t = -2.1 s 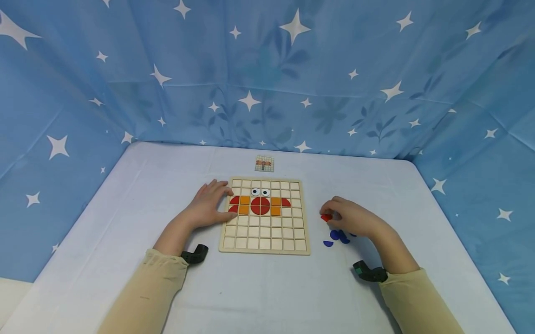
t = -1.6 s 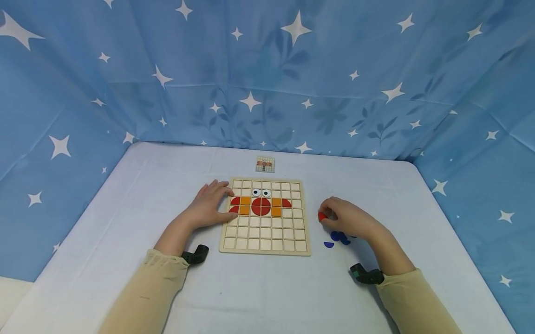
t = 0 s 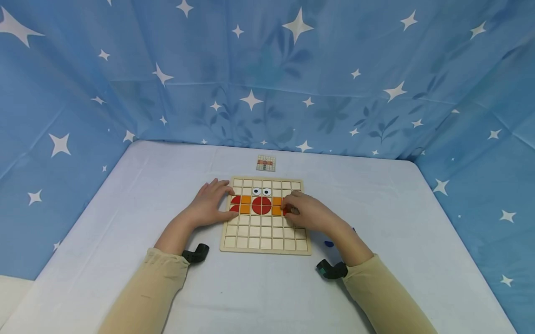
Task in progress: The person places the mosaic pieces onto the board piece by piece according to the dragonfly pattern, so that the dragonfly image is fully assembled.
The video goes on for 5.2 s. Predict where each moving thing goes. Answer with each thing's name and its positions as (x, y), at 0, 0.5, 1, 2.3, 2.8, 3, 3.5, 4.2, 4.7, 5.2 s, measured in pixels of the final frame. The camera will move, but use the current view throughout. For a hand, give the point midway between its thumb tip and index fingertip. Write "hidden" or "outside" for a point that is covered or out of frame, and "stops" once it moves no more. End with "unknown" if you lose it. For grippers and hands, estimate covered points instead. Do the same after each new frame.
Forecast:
blue semicircle piece: (338, 234) (338, 234) (338, 234) (334, 225) (333, 224) (328, 219) (294, 214) (266, 220) stops
right hand: (287, 214) (285, 212) (328, 212) (338, 229) (337, 227) (331, 223) (297, 217) (268, 223) stops

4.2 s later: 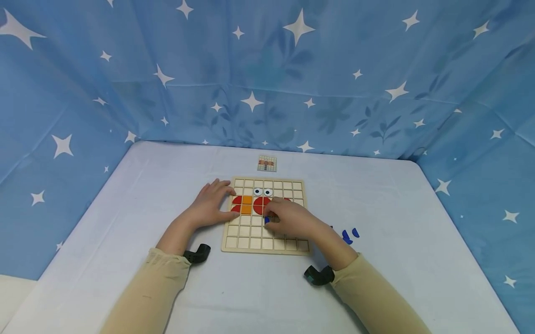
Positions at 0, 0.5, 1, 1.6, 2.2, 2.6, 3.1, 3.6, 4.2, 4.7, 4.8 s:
blue semicircle piece: (332, 232) (332, 232) (332, 232) (332, 232) (330, 231) (329, 230) (321, 222) (286, 218) (262, 221) stops
right hand: (269, 224) (268, 223) (271, 222) (313, 216) (335, 233) (333, 232) (326, 225) (290, 221) (265, 224) stops

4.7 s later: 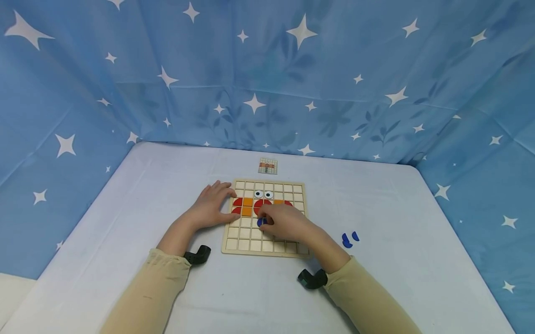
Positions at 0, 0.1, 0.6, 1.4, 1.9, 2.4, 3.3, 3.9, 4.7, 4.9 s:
blue semicircle piece: (355, 237) (355, 237) (355, 237) (355, 237) (355, 237) (355, 235) (331, 221) (286, 219) (260, 232) (259, 232)
right hand: (263, 226) (262, 225) (262, 225) (316, 215) (352, 229) (360, 237) (337, 225) (291, 223) (262, 235) (262, 235)

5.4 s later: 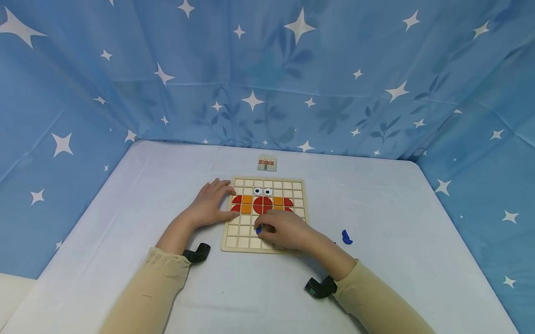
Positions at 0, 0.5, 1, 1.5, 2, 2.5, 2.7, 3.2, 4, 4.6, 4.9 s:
blue semicircle piece: (344, 235) (344, 235) (344, 235) (344, 235) (344, 230) (347, 225) (347, 225) (346, 224) (344, 223) (340, 218) (320, 217)
right hand: (261, 234) (263, 230) (304, 219) (346, 226) (348, 231) (347, 230) (348, 228) (347, 228) (349, 226) (343, 222) (322, 221)

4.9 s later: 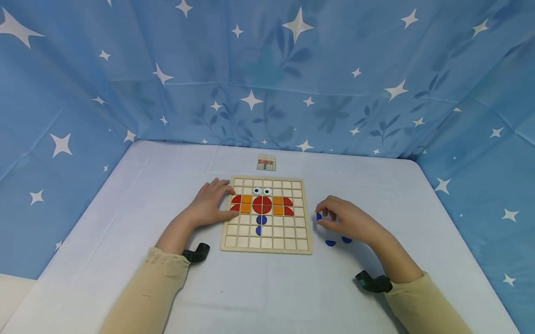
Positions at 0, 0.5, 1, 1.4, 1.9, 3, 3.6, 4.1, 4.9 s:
blue semicircle piece: (319, 216) (281, 222) (266, 228) stops
blue semicircle piece: (347, 240) (347, 240) (347, 240) (347, 240) (347, 240) (347, 240) (346, 240) (343, 238) (307, 225)
right hand: (322, 220) (284, 225) (268, 232) (267, 233) (268, 230) (338, 226) (349, 242) (347, 241) (312, 229)

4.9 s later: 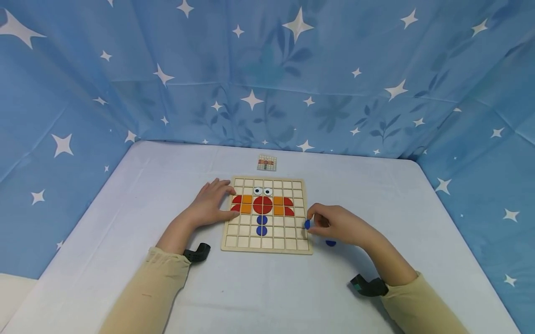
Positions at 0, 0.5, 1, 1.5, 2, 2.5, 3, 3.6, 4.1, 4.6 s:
blue semicircle piece: (308, 225) (271, 236) (257, 241) stops
right hand: (313, 229) (275, 239) (261, 244) (260, 244) (278, 235) (328, 241) (335, 240) (333, 240) (329, 238) unknown

